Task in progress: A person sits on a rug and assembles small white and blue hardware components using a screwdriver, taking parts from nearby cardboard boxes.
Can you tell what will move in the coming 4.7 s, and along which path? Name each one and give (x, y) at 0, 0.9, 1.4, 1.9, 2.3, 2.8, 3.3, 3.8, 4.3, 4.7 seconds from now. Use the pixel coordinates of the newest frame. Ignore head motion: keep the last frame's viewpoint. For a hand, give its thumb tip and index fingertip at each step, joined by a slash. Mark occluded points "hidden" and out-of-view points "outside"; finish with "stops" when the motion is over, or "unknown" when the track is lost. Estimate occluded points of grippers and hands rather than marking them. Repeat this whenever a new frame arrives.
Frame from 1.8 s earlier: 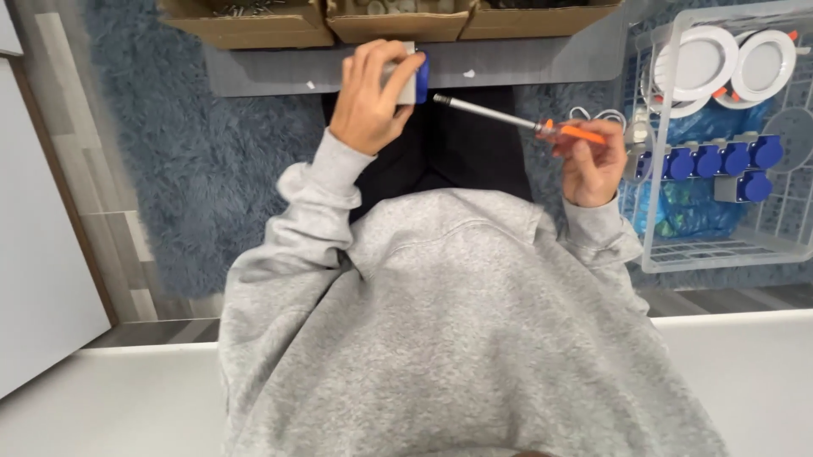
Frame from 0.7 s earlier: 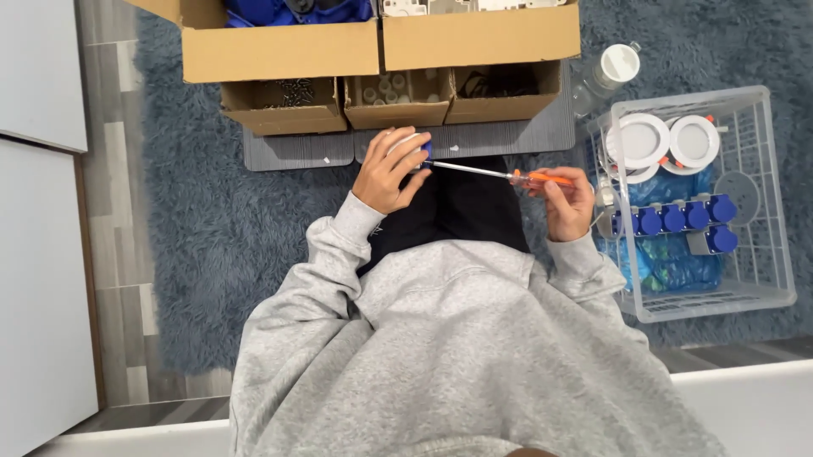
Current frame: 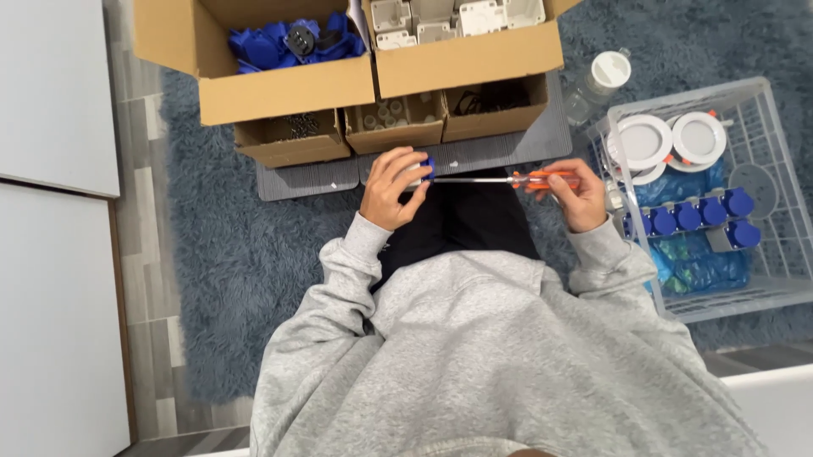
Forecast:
right hand: (552, 174)/(549, 167) (547, 176)/(536, 172) (551, 172)/(533, 174) (540, 179)/(533, 168) (539, 179)/(542, 161) (545, 164)/(539, 156) (543, 168)/(536, 161) (550, 165)/(532, 173) (539, 181)/(539, 168) (537, 185)/(539, 171)

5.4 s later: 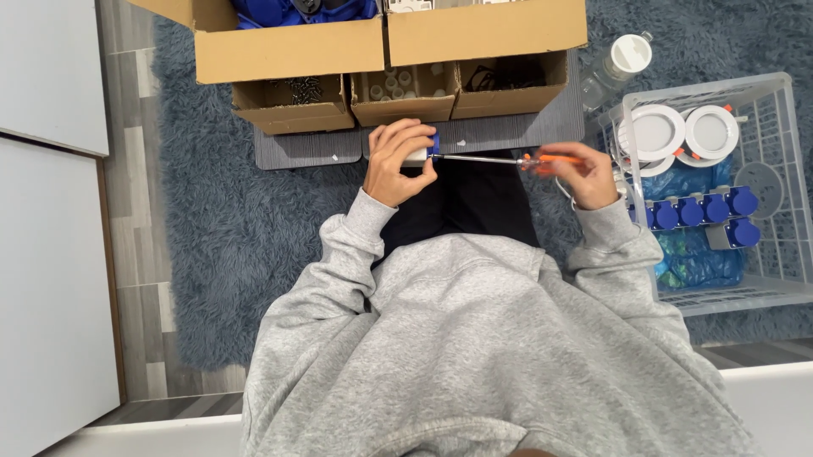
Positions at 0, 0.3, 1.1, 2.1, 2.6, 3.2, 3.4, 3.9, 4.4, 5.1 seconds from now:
orange-handled screwdriver: (518, 163) (518, 164) (529, 165) (527, 147) (528, 150) (523, 159) (524, 162) (520, 163) (517, 163) (517, 171)
left hand: (431, 159)/(436, 143) (432, 158)/(438, 148) (432, 155)/(438, 151) (432, 161)/(425, 125) (429, 163)/(431, 132) (435, 164)/(432, 153) (436, 164)/(433, 150) (433, 163)/(437, 150) (434, 163)/(438, 152) (430, 167)/(437, 157)
right hand: (546, 163)/(544, 149) (551, 164)/(547, 156) (564, 169)/(563, 158) (576, 153)/(568, 139) (585, 145)/(574, 140) (577, 154)/(566, 149) (578, 153)/(567, 148) (569, 147)/(553, 151) (556, 161)/(549, 153) (559, 156)/(543, 156)

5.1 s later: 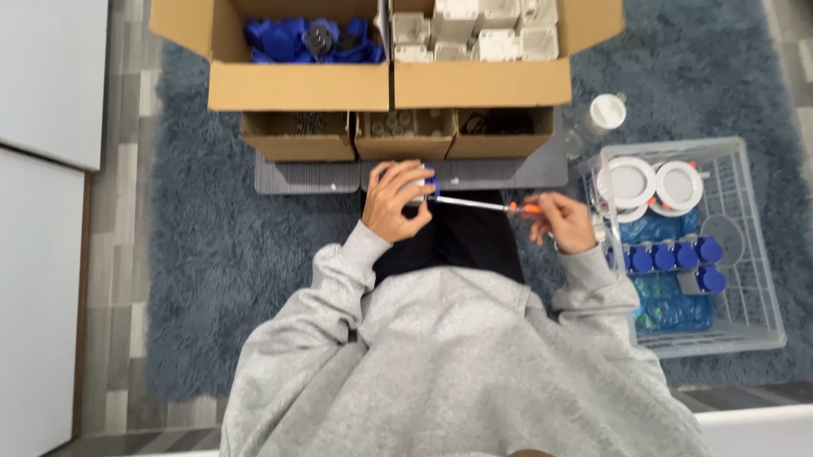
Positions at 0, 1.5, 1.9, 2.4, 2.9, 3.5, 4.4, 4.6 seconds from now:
orange-handled screwdriver: (507, 208) (508, 214) (509, 212) (514, 216) (516, 217) (513, 219) (437, 264) (437, 264)
small metal screw: hidden hidden hidden (439, 197) (439, 195) (425, 190) (323, 137) (321, 134)
left hand: (427, 200)/(435, 190) (428, 201)/(434, 192) (429, 201)/(435, 194) (433, 198)/(435, 193) (437, 197)/(437, 193) (425, 187)/(423, 187) (325, 133)/(317, 140) (323, 132)/(315, 139)
right hand: (547, 197)/(531, 196) (535, 216)/(528, 208) (526, 229)/(532, 213) (541, 212)/(533, 211) (544, 213)/(536, 213) (543, 214)/(532, 214) (455, 258)/(451, 256) (455, 258)/(451, 256)

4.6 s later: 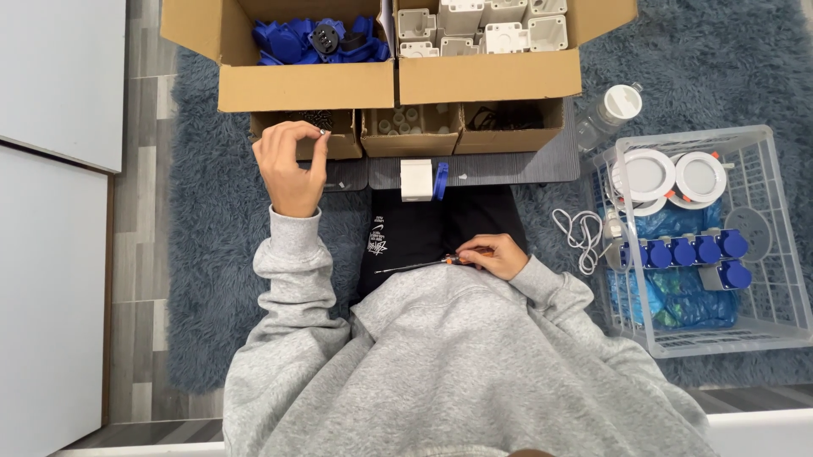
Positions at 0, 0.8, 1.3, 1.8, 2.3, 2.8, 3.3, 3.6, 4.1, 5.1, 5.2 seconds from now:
blue socket with flip lid: (441, 180) (441, 180) (437, 178) (428, 178) (404, 176) (443, 219) (444, 221) (419, 208) (411, 219) (401, 202) (396, 202)
thin black gasket: hidden hidden hidden hidden hidden hidden (459, 219) (495, 177) (519, 129) hidden hidden
left hand: (327, 129)/(319, 137) (397, 165)/(390, 160) (426, 202)/(448, 173) (427, 196)/(443, 167) (418, 190)/(418, 169) (457, 237)/(454, 217) (459, 238)/(452, 222) (439, 220)/(423, 208) (423, 226)/(411, 206) (372, 189)/(393, 181) (375, 191)/(394, 180)
right hand: (463, 253)/(459, 251) (461, 253)/(458, 251) (458, 266)/(454, 255) (462, 265)/(458, 255) (469, 265)/(464, 254) (472, 210)/(465, 194) (468, 201)/(460, 199) (520, 171)/(509, 169) (553, 128)/(541, 122) (463, 269)/(463, 261) (465, 270)/(466, 263)

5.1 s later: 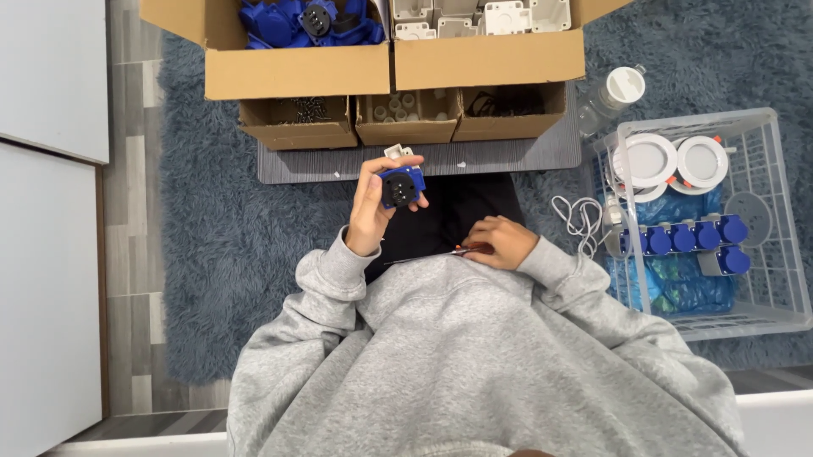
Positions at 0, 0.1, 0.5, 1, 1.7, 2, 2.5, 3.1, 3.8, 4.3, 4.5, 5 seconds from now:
orange-handled screwdriver: (455, 250) (455, 250) (498, 229) (503, 215) (503, 217) (489, 223) (485, 227) (489, 225) (478, 232) (486, 231) (484, 233) (477, 241)
blue socket with flip lid: (401, 187) (396, 187) (394, 184) (401, 196) (402, 200) (395, 198) (389, 198) (393, 197) (387, 195) (386, 190) (388, 191) (389, 197)
left hand: (371, 175)/(393, 166) (374, 177)/(393, 165) (385, 177)/(390, 170) (419, 190)/(417, 184) (421, 187)/(416, 192) (416, 183)/(410, 194) (411, 183)/(406, 193) (417, 186)/(408, 192) (414, 180)/(405, 192) (410, 174)/(403, 184) (412, 176)/(404, 185) (414, 180)/(405, 194)
right hand: (466, 254)/(466, 246) (468, 255)/(468, 247) (513, 241)/(509, 228) (517, 227)/(519, 214) (514, 223)/(515, 216) (500, 231)/(499, 214) (494, 240)/(494, 220) (499, 235)/(499, 218) (486, 242)/(487, 225) (494, 239)/(494, 223) (494, 241)/(494, 225) (485, 252)/(481, 238)

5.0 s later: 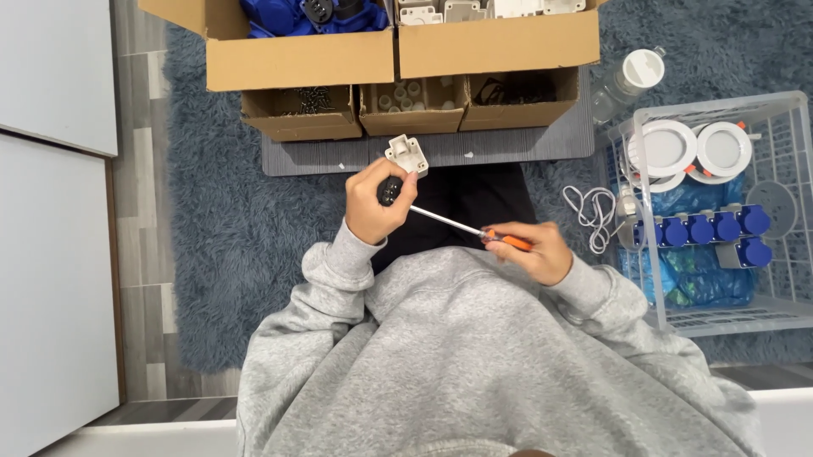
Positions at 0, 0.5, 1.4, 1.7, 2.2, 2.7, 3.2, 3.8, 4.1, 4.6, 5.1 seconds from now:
orange-handled screwdriver: (481, 234) (472, 235) stops
blue socket with flip lid: (391, 190) (383, 195) (373, 194) (417, 206) (450, 218) (450, 226) (451, 228) (450, 219) (447, 218) (460, 210) (465, 208)
left hand: (416, 172)/(408, 188) (407, 171)/(400, 189) (404, 198)/(378, 171) (447, 216)/(432, 187) (438, 201)/(459, 198) (429, 198)/(459, 221) (431, 197)/(459, 227) (429, 192)/(455, 210) (424, 191)/(451, 211) (444, 201)/(460, 187) (478, 231)/(471, 185)
right hand: (490, 245)/(485, 231) (483, 247)/(478, 233) (481, 243)/(476, 227) (470, 230)/(469, 209) (443, 235)/(454, 194) (491, 220)/(466, 209) (494, 204)/(478, 215) (475, 214)/(466, 193) (475, 223)/(470, 197) (451, 229)/(466, 186) (481, 217)/(478, 177)

